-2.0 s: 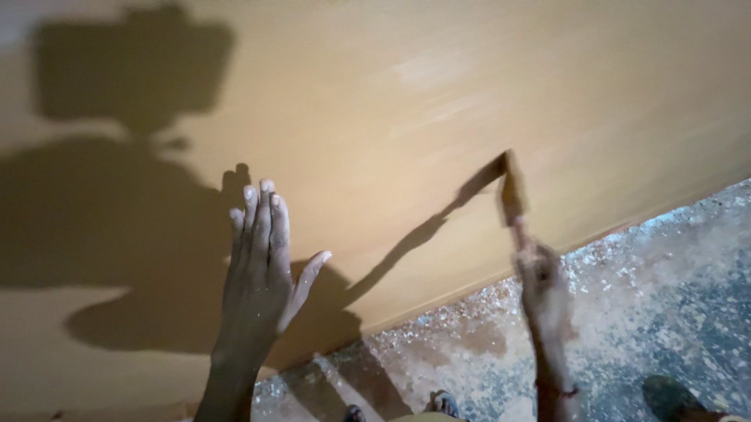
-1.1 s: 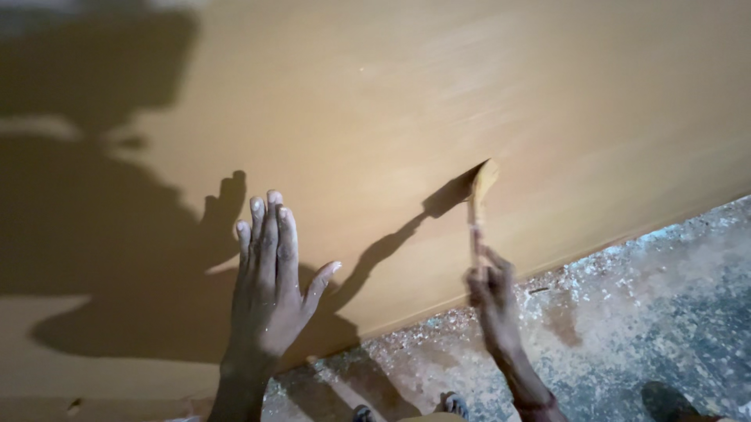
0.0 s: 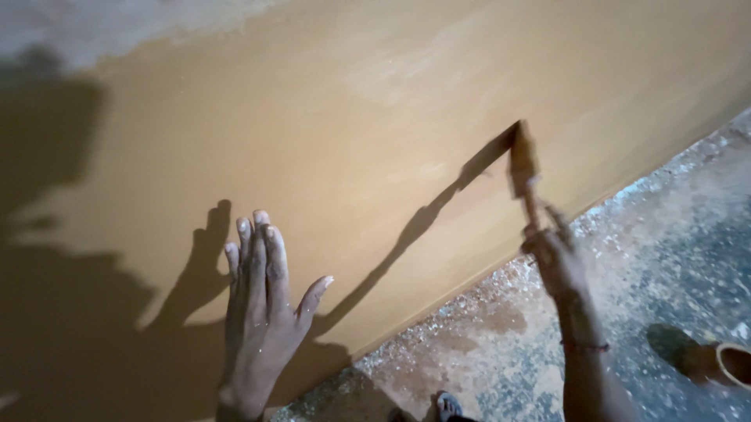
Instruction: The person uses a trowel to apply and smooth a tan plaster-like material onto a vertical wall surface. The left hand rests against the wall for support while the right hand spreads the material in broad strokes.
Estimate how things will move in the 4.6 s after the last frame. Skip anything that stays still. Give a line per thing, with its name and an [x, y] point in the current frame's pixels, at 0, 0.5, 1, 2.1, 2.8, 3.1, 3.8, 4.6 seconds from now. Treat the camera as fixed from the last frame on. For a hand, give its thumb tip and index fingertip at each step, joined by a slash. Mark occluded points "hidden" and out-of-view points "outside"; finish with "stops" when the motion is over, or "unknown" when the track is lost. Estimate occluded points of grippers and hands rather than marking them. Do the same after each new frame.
wide paintbrush with reddish handle: [524, 185] [434, 221] [407, 220] [291, 274] [349, 186] [280, 237] [308, 172] [457, 118]
left hand: [327, 280]/[269, 228] [307, 278]/[245, 227] [298, 287]/[234, 237] [261, 309]/[181, 253] [255, 288]/[164, 235] [241, 297]/[142, 262] [237, 281]/[132, 239] [221, 259]/[145, 212]
right hand: [533, 239]/[543, 210] [479, 272]/[467, 248] [443, 281]/[434, 254] [378, 312]/[352, 279] [385, 258]/[382, 223] [361, 286]/[335, 250] [360, 252]/[352, 211] [466, 188]/[476, 145]

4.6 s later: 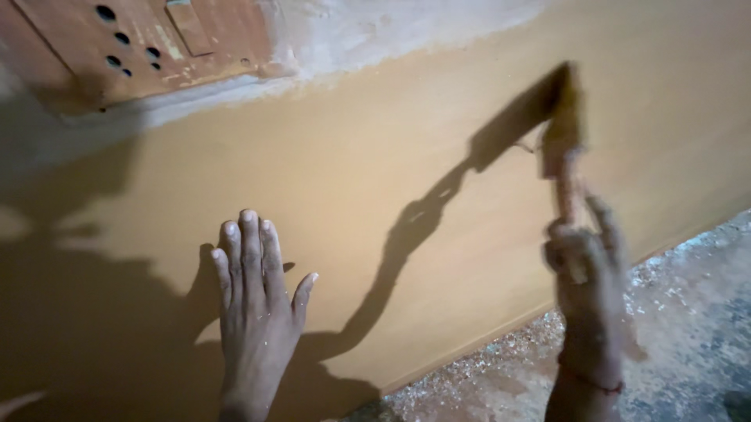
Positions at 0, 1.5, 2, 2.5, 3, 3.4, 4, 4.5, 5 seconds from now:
wide paintbrush with reddish handle: [562, 158] [362, 255] [408, 250] [386, 250] [284, 287] [413, 220] [186, 340] [358, 224] [138, 305]
left hand: [316, 276]/[261, 225] [196, 343]/[123, 305] [190, 338]/[115, 301] [185, 333]/[114, 288] [191, 329]/[120, 283] [184, 324]/[106, 283] [197, 355]/[88, 311] [173, 337]/[69, 290] [152, 388]/[52, 330]
right hand: [567, 231]/[580, 187] [400, 318]/[390, 280] [421, 313]/[428, 284] [409, 317]/[403, 288] [336, 348]/[332, 313] [434, 287]/[431, 264] [275, 388]/[250, 346] [364, 310]/[371, 259] [219, 378]/[203, 327]

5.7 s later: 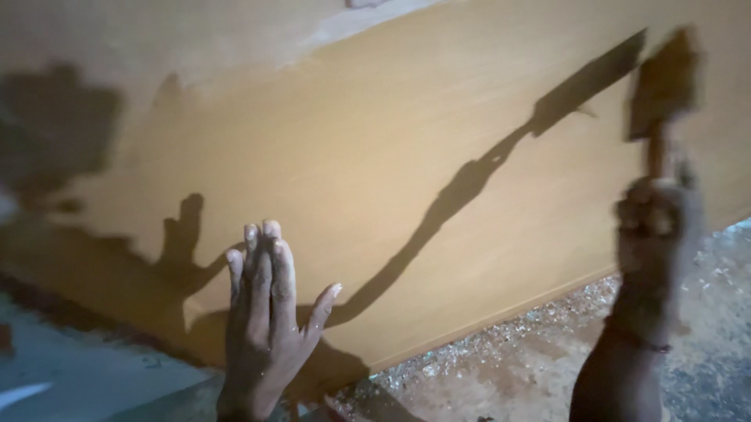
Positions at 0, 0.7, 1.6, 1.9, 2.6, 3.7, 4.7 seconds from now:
wide paintbrush with reddish handle: [659, 117] [618, 183] [582, 232] [569, 228] [566, 234] [589, 190] [502, 208]
left hand: [336, 289]/[275, 241] [374, 302]/[325, 251] [378, 302]/[319, 256] [387, 304]/[327, 258] [371, 311]/[305, 267] [381, 298]/[325, 251] [427, 275]/[379, 229]
right hand: [668, 188]/[670, 158] [637, 265]/[630, 231] [600, 307]/[596, 283] [569, 294]/[570, 266] [580, 285]/[587, 264] [588, 239]/[600, 223] [549, 260]/[542, 240]

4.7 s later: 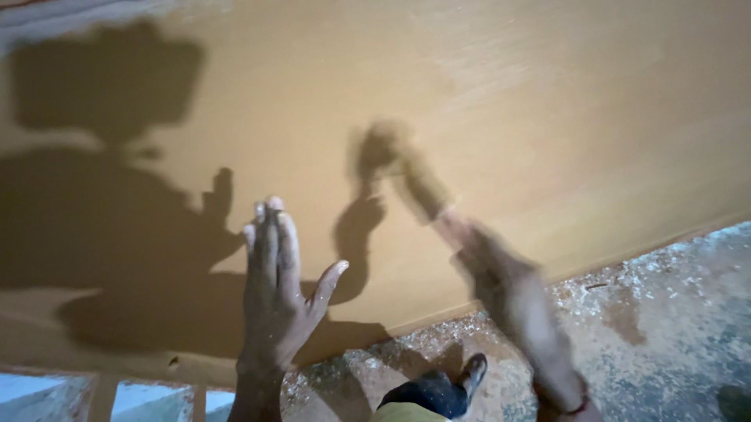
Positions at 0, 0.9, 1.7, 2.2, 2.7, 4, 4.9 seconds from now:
wide paintbrush with reddish handle: [431, 202] [473, 177] [649, 117] [599, 176] [481, 260] [620, 166] [686, 120]
left hand: [344, 266]/[281, 216] [363, 254]/[303, 208] [383, 248]/[333, 199] [402, 248]/[350, 199] [418, 260]/[358, 205] [402, 248]/[338, 199] [388, 244]/[325, 197]
right hand: [472, 257]/[468, 236] [515, 240]/[518, 205] [653, 200]/[656, 176] [619, 233]/[613, 210] [541, 299]/[533, 298] [633, 224]/[638, 203] [692, 186]/[704, 166]

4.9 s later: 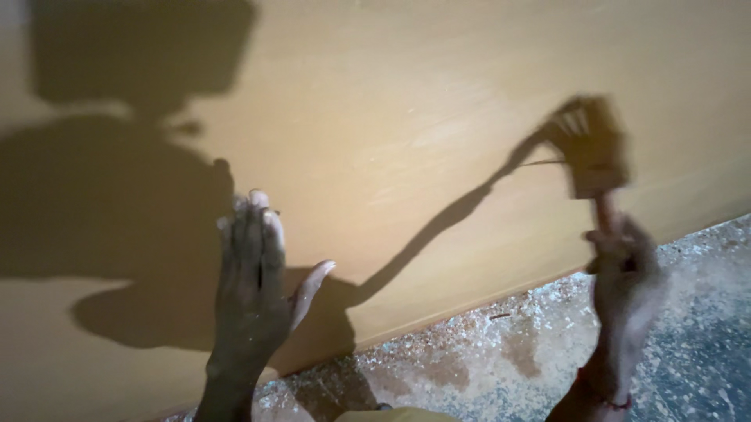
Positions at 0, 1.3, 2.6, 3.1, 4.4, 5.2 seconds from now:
wide paintbrush with reddish handle: [600, 179] [447, 177] [591, 141] [502, 185] [722, 143] outside
left hand: [331, 267]/[269, 212] [373, 248]/[324, 192] [403, 234]/[371, 172] [430, 214]/[401, 146] [500, 167]/[477, 88] [514, 166]/[497, 91]
right hand: [601, 236]/[611, 220] [519, 237]/[511, 217] [601, 192]/[610, 171] [537, 236]/[534, 218] [727, 199]/[714, 199] outside

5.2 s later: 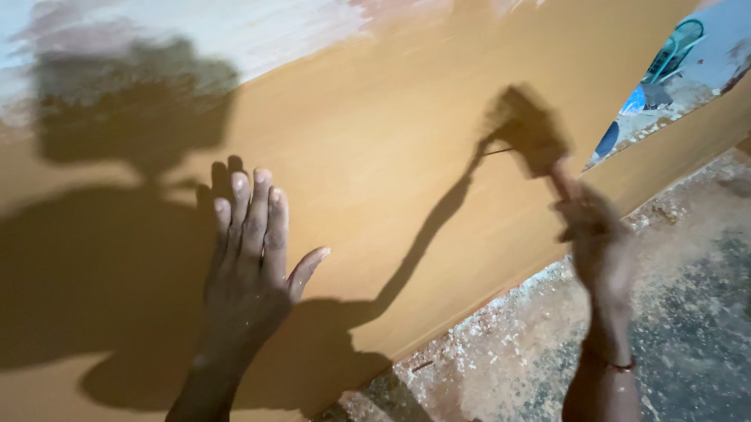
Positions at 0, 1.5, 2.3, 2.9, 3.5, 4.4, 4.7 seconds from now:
wide paintbrush with reddish handle: [547, 158] [449, 195] [579, 156] [478, 207] [382, 289] [399, 285] [449, 244]
left hand: [327, 252]/[276, 191] [330, 252]/[287, 192] [324, 263]/[284, 203] [325, 278]/[280, 217] [322, 282]/[280, 226] [332, 289]/[292, 237] [330, 290]/[288, 240]
right hand: [571, 206]/[571, 193] [498, 243]/[492, 218] [577, 197]/[592, 181] [506, 252]/[507, 233] [432, 316]/[422, 299] [441, 317]/[437, 298] [479, 280]/[477, 266]

